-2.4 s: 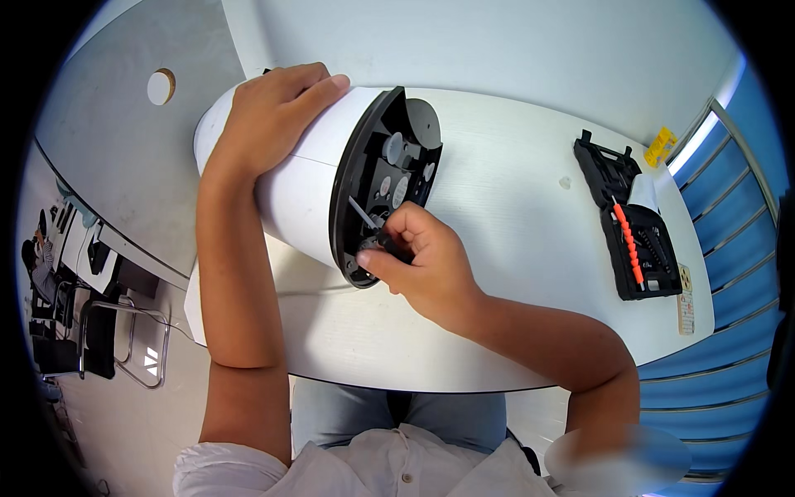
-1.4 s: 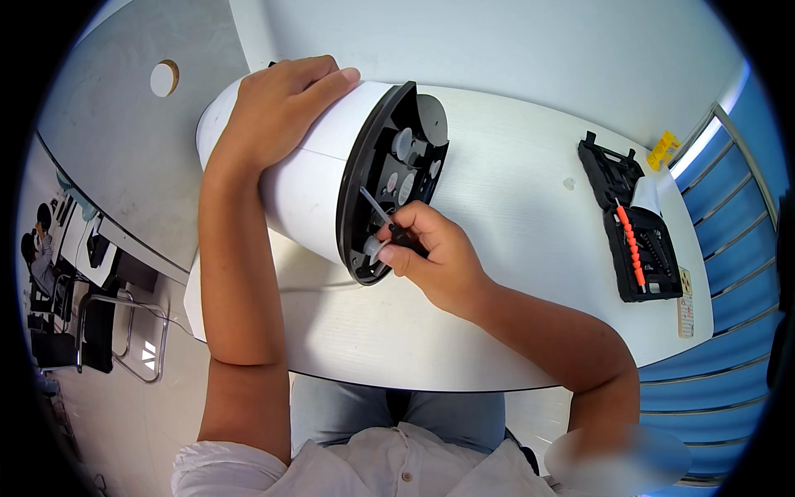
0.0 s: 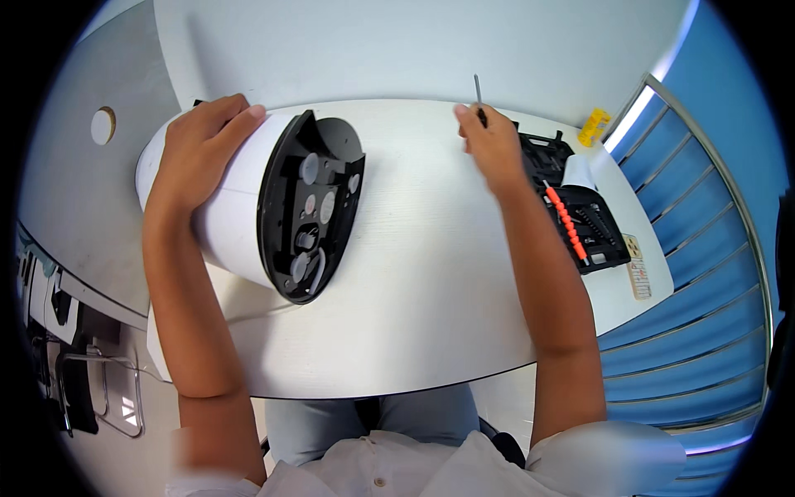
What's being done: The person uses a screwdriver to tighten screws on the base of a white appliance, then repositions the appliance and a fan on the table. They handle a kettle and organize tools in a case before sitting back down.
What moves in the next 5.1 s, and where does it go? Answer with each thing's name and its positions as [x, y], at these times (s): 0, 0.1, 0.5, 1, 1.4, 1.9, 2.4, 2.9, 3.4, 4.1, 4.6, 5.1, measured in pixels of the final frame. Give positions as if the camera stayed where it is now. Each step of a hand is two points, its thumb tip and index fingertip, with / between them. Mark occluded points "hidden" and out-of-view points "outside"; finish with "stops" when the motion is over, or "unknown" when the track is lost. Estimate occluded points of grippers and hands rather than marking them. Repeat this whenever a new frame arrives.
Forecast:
black-handled screwdriver: [481, 113] [515, 133] [501, 167] [473, 145] [368, 199] [364, 240] [359, 242] [361, 239] stops
translucent suction cup foot: [498, 178] [498, 178] [498, 178] [462, 153] [354, 220] [350, 252] [345, 254] [348, 251] stops
right hand: [457, 109]/[463, 131] [502, 139]/[501, 146] [493, 178]/[501, 174] [462, 161]/[459, 152] [373, 233]/[346, 218] [359, 258]/[359, 248] [353, 258]/[355, 249] [357, 254]/[359, 246] [349, 251]/[354, 241] stops

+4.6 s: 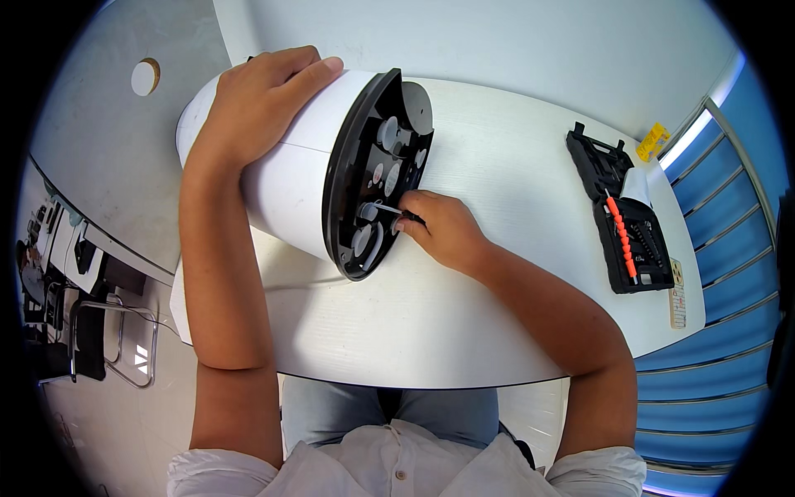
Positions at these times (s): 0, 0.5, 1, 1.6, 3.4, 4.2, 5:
black-handled screwdriver: [409, 215] [407, 215] [408, 216] [411, 214] [494, 138] [471, 144] [454, 155]
right hand: [397, 225]/[405, 215] [397, 225]/[408, 213] [398, 225]/[407, 219] [398, 223]/[406, 212] [508, 154]/[525, 143] [487, 158]/[501, 148] [462, 183]/[485, 163]

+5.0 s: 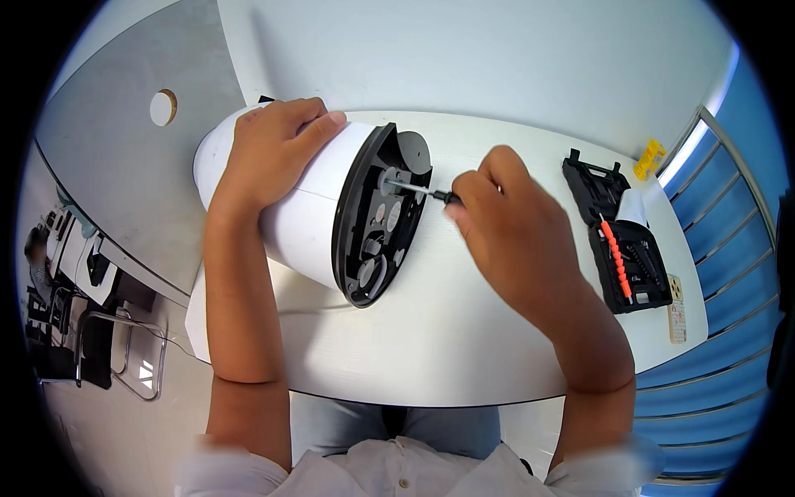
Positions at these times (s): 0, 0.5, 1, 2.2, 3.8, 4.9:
black-handled screwdriver: [445, 196] [444, 196] [451, 183] [443, 196] [425, 194] [428, 192]
left hand: [337, 117]/[320, 135] [338, 118]/[315, 135] [340, 119]/[319, 136] [341, 115]/[319, 136] [359, 132]/[335, 141] [363, 130]/[332, 143]
right hand: [453, 221]/[472, 203] [455, 209]/[481, 203] [465, 195]/[481, 193] [447, 213]/[466, 210] [439, 211]/[457, 212] [436, 205]/[459, 210]

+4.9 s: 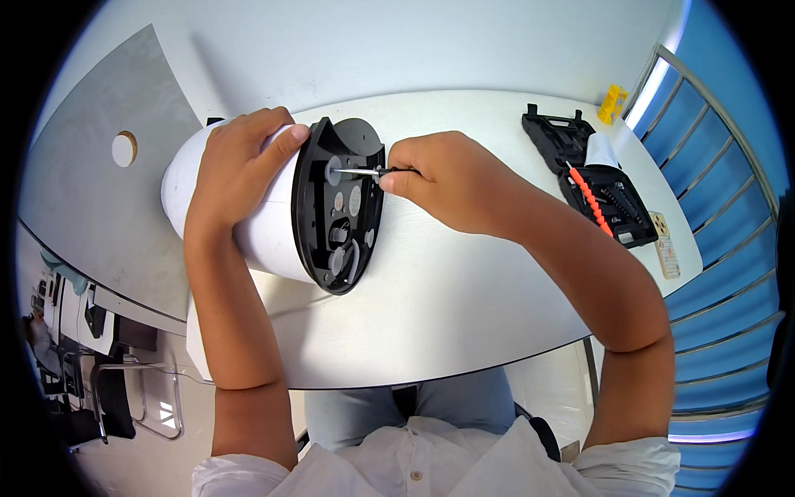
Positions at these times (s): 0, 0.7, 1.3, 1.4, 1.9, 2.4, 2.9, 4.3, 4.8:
black-handled screwdriver: [381, 171] [388, 270] [386, 272] [386, 273] [387, 271] [387, 265] [380, 263] [384, 265] [394, 277]
right hand: [391, 182]/[415, 183] [393, 282]/[403, 275] [390, 285]/[401, 277] [390, 284]/[401, 276] [389, 282]/[393, 274] [397, 277]/[400, 264] [385, 273]/[400, 272] [399, 269]/[412, 270] [402, 289]/[407, 278]

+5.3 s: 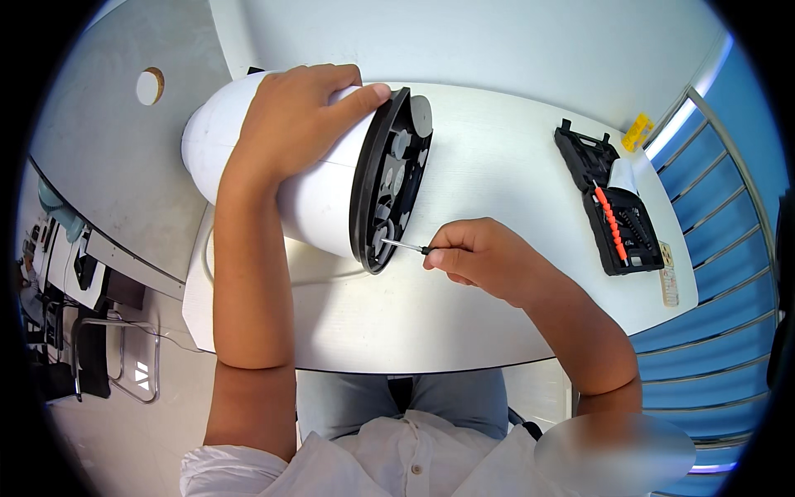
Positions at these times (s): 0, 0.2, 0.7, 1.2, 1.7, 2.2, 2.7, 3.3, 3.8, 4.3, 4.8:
white appliance with black base: [313, 173] [314, 171] [309, 172] [310, 171] [310, 171] [311, 171] [311, 170] [335, 173] [359, 174] stops
black-handled screwdriver: [426, 251] [434, 257] [423, 255] [428, 256] [427, 252] [430, 256] [422, 254] [450, 234] [441, 230] [437, 229] [436, 223]
left hand: [379, 89]/[339, 103] [381, 89]/[343, 103] [380, 92]/[343, 104] [380, 91]/[343, 104] [384, 91]/[344, 103] [386, 91]/[347, 100] [384, 88]/[344, 98] [375, 100]/[335, 111] [352, 74]/[338, 105] stops
right hand: [431, 263]/[437, 271] [430, 266]/[446, 257] [429, 265]/[434, 277] [445, 269]/[451, 267] [433, 259]/[439, 265] [434, 268]/[450, 260] [423, 260]/[435, 278] [463, 239]/[464, 239] [456, 238]/[457, 237] [451, 238]/[452, 236] [447, 232]/[449, 224]

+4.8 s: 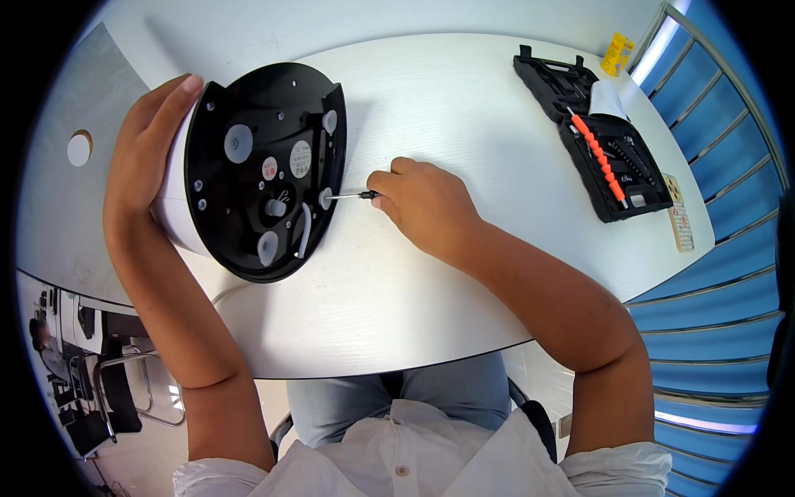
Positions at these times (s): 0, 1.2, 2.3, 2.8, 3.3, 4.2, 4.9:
white appliance with black base: [242, 174] [225, 177] [220, 181] stops
right hand: [384, 202]/[385, 193] [367, 202]/[390, 207] [375, 201]/[392, 193] [372, 201]/[396, 203] [377, 202]/[389, 194] [386, 198]/[393, 192] [371, 204]/[390, 195]

